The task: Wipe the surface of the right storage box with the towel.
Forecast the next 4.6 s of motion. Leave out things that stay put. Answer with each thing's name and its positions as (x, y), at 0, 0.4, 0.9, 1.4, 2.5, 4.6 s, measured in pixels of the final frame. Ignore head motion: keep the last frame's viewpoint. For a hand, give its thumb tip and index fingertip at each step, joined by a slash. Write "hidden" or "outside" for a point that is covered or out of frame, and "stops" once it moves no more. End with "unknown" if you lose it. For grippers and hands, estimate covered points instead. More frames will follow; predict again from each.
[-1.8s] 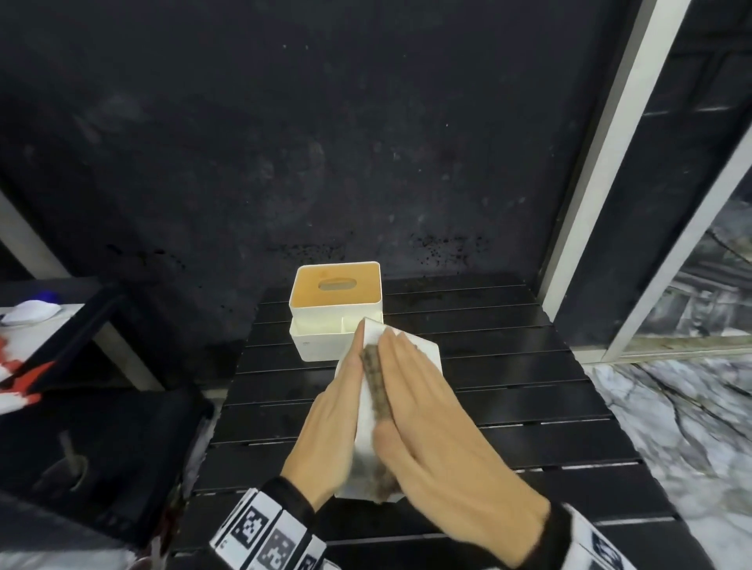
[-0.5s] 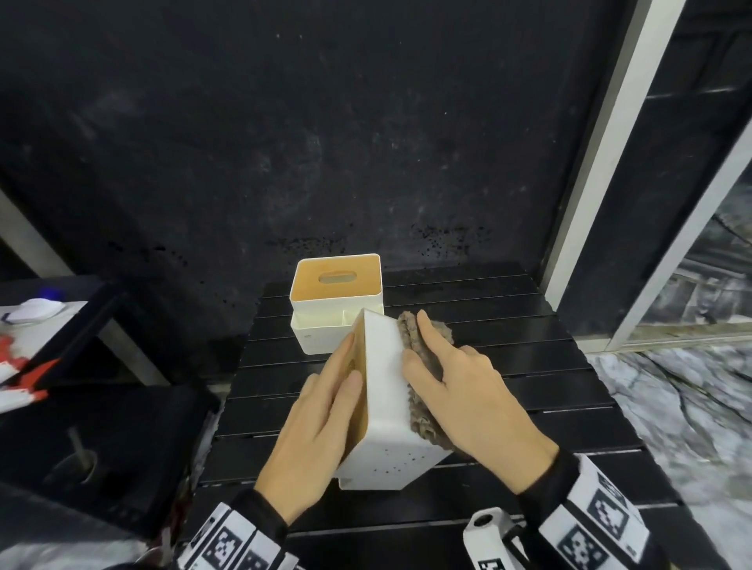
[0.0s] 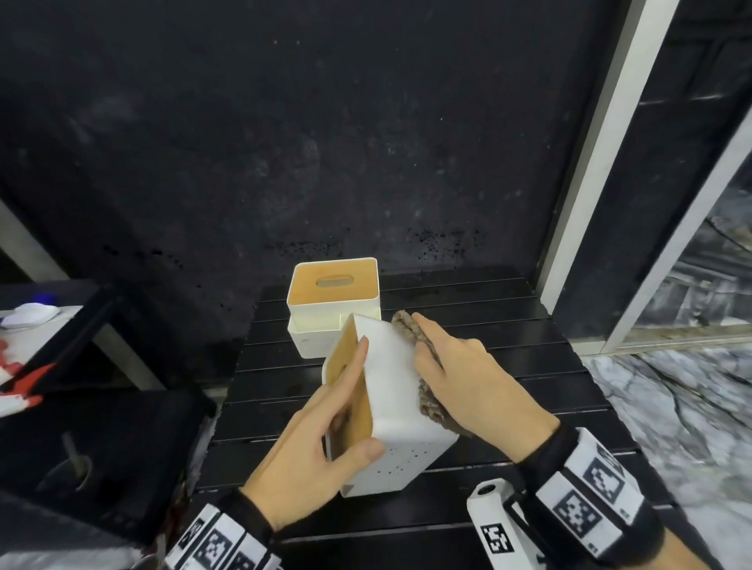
brown ribbed towel: (425, 376) (440, 367) (435, 374) (400, 349) (392, 372) (390, 357)
left hand: (386, 438)/(358, 342) (364, 352)/(339, 299) (347, 323)/(365, 327) (346, 341)/(350, 316) (365, 349)/(384, 330) (360, 325)/(377, 311)
right hand: (416, 340)/(416, 305) (438, 335)/(436, 295) (429, 344)/(438, 291) (395, 353)/(404, 319) (375, 390)/(394, 315) (372, 367)/(392, 301)

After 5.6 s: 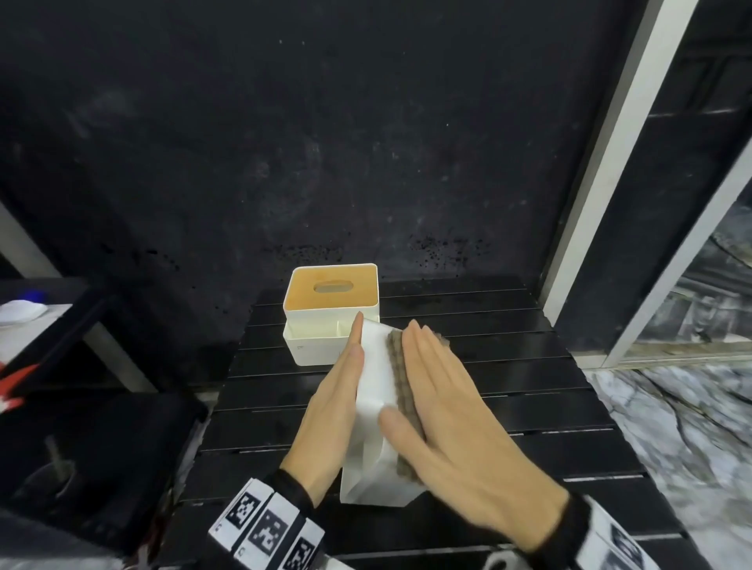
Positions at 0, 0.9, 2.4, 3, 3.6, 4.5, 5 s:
white storage box with wooden lid: (382, 417) (381, 414) (394, 411) (399, 414) (397, 413) (400, 409) (393, 402)
brown ribbed towel: (403, 394) (392, 375) (418, 399) (422, 386) (429, 388) (456, 388) (461, 390)
left hand: (359, 337)/(368, 318) (366, 329)/(380, 313) (376, 331)/(387, 314) (380, 335)/(383, 311) (385, 339)/(392, 330) (379, 424)/(359, 359) (401, 406)/(386, 345)
right hand: (392, 420)/(409, 330) (388, 398)/(396, 318) (430, 424)/(424, 341) (424, 365)/(430, 316) (418, 370)/(430, 318) (455, 368)/(454, 327) (452, 379)/(459, 329)

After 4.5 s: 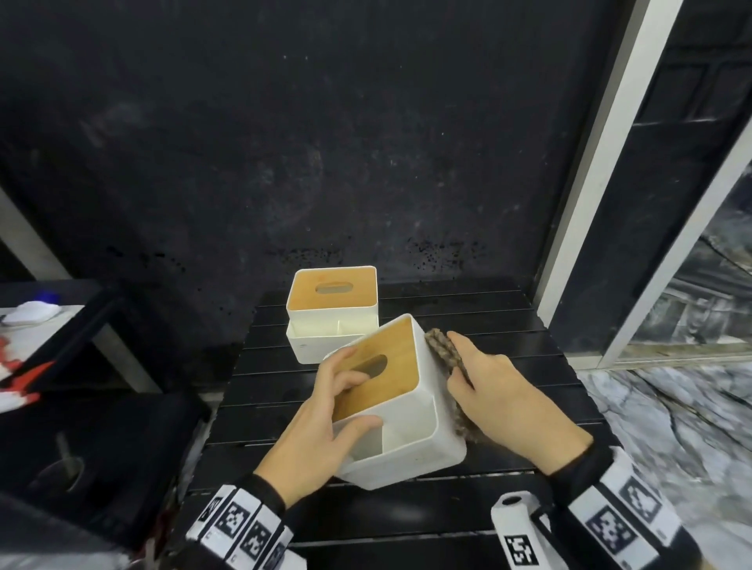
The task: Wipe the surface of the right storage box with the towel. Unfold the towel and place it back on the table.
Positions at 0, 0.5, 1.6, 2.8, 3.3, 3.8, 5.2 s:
white storage box with wooden lid: (397, 402) (391, 395) (391, 392) (391, 392) (391, 392) (399, 388) (459, 304)
brown ribbed towel: (450, 382) (454, 384) (414, 419) (394, 505) stops
left hand: (377, 415)/(359, 355) (397, 399)/(384, 341) (395, 392)/(391, 372) (363, 523)/(358, 473) (380, 404)/(349, 345) (395, 400)/(369, 340) (456, 313)/(416, 286)
right hand: (448, 363)/(448, 324) (446, 373)/(452, 327) (402, 463)/(414, 359) (433, 522)/(420, 481) (422, 405)/(449, 340) (418, 402)/(431, 346) (475, 306)/(481, 277)

